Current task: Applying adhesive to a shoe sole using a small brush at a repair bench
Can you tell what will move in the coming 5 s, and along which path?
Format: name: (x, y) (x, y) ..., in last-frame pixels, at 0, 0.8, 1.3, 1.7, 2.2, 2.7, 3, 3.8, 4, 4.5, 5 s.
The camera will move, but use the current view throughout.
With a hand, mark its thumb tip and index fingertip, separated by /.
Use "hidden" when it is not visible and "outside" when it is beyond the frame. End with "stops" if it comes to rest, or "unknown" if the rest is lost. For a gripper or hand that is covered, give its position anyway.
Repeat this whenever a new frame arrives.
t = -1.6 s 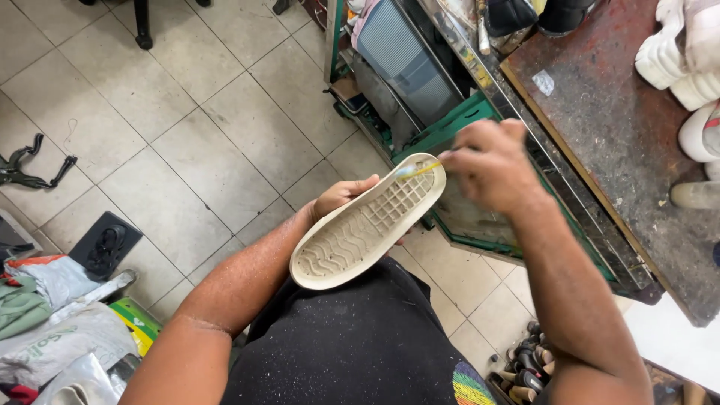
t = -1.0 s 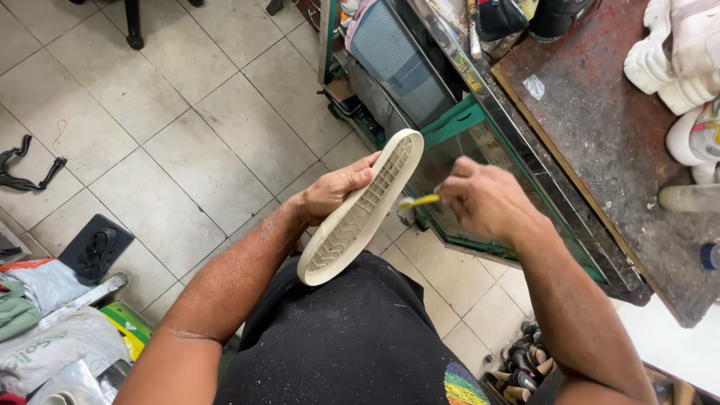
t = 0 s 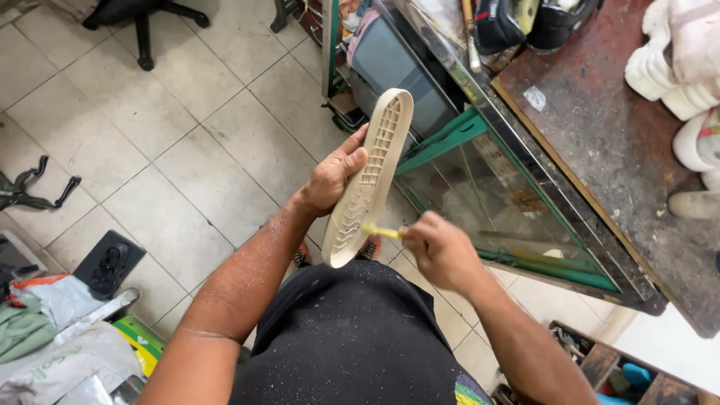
cream rubber shoe sole: (370, 180) (373, 235) (362, 221) (361, 207) (357, 193) (355, 192) (347, 165) (349, 93) (345, 82) (431, 109) (641, 169)
yellow toothbrush: (395, 234) (386, 193) (459, 127) (435, 140) (383, 250) (405, 153) (380, 143) (384, 156) (381, 181) (422, 222) (565, 236)
left hand: (368, 151)/(379, 122) (385, 206)/(402, 197) (369, 185)/(395, 204) (365, 169)/(386, 159) (348, 181)/(362, 159) (329, 186)/(367, 189) (315, 160)/(365, 165) (334, 117)/(339, 73) (337, 122)/(331, 73) (407, 153)/(414, 104) (602, 197)/(627, 147)
right hand: (415, 224)/(413, 230) (402, 173)/(401, 184) (470, 130)/(471, 140) (456, 145)/(455, 149) (406, 234)/(403, 236) (412, 168)/(414, 184) (395, 153)/(396, 155) (396, 170)/(394, 175) (390, 195)/(382, 197) (425, 230)/(423, 222) (574, 246)/(571, 244)

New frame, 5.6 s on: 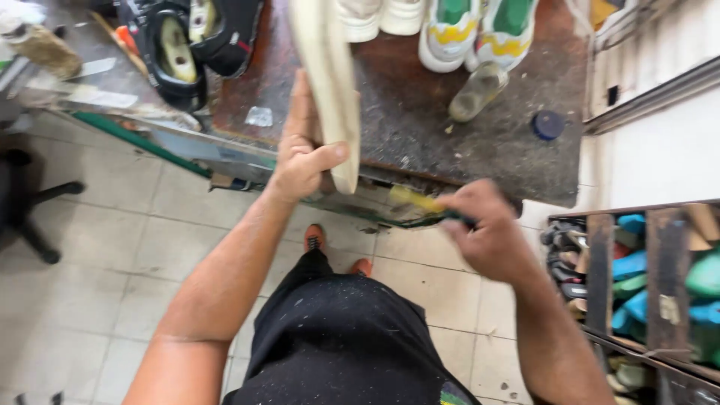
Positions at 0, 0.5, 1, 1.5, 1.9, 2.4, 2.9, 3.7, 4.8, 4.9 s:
cream rubber shoe sole: (333, 81) (251, 136) (249, 165) (262, 189) (284, 214) (282, 247) (216, 264) outside outside outside
yellow toothbrush: (432, 206) (511, 71) (511, 64) (551, 83) (450, 163) (354, 164) (274, 271) (125, 325) (127, 325) (134, 315)
left hand: (347, 151)/(315, 80) (304, 185)/(299, 165) (227, 164)/(277, 182) (205, 154)/(286, 167) (261, 194)/(295, 192) (252, 211)/(297, 191) (205, 265)/(205, 204) outside outside outside
right hand: (446, 219)/(439, 202) (537, 67)/(529, 71) (526, 60)/(523, 58) (577, 111)/(575, 84) (458, 169)/(457, 159) (365, 162)/(364, 157) (288, 253)/(286, 257) (136, 318)/(141, 325) (134, 327)/(136, 330) (141, 315)/(141, 318)

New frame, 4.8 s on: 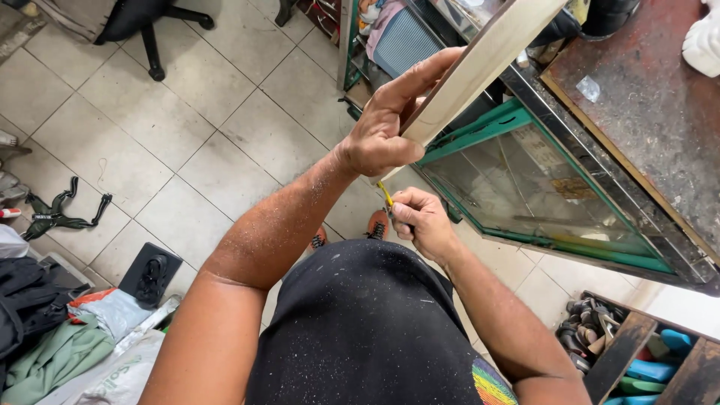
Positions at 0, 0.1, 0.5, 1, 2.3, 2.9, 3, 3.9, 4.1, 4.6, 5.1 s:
cream rubber shoe sole: (478, 70) (474, 74) (460, 89) (444, 92) (397, 199) (392, 193) (390, 189) (365, 113) (380, 116) (513, 119) (645, 89)
yellow toothbrush: (389, 200) (399, 196) (427, 172) (391, 202) (406, 205) (418, 171) (412, 168) (382, 208) (408, 177) (461, 208) (657, 224)
left hand: (421, 145)/(454, 54) (421, 144)/(454, 55) (417, 144)/(460, 64) (407, 151)/(426, 72) (391, 186)/(403, 196) (376, 175)/(398, 182) (375, 172)/(400, 180) (367, 127)/(378, 74) (368, 125)/(383, 70) (475, 177)/(521, 86) (630, 139)/(642, 89)
right hand: (393, 206)/(397, 209) (404, 199)/(405, 202) (441, 167)/(440, 171) (394, 210)/(394, 215) (408, 208)/(418, 213) (437, 163)/(444, 175) (424, 169)/(433, 181) (399, 191)/(405, 204) (414, 188)/(417, 198) (461, 220)/(459, 224) (659, 235)/(664, 229)

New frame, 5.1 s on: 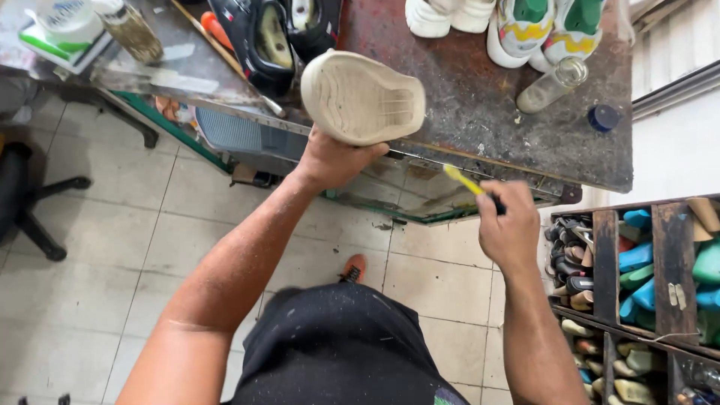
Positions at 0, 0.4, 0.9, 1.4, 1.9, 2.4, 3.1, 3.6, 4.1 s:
cream rubber shoe sole: (363, 99) (359, 129) (369, 158) (368, 173) (413, 103) (356, 126) (142, 303) outside outside
yellow toothbrush: (472, 187) (439, 113) (451, 141) (394, 240) (380, 211) (360, 212) (171, 250) (38, 285) outside
left hand: (384, 142)/(363, 99) (379, 175)/(352, 104) (352, 247)/(352, 142) (341, 200)/(367, 176) (378, 170)/(389, 108) (344, 194)/(333, 148) (102, 318)/(158, 308) outside/(22, 355) outside
right hand: (479, 196)/(481, 188) (446, 118)/(447, 120) (456, 159)/(453, 155) (409, 238)/(403, 236) (389, 220)/(384, 218) (372, 211)/(375, 213) (181, 243)/(186, 247) (50, 266)/(48, 277) outside

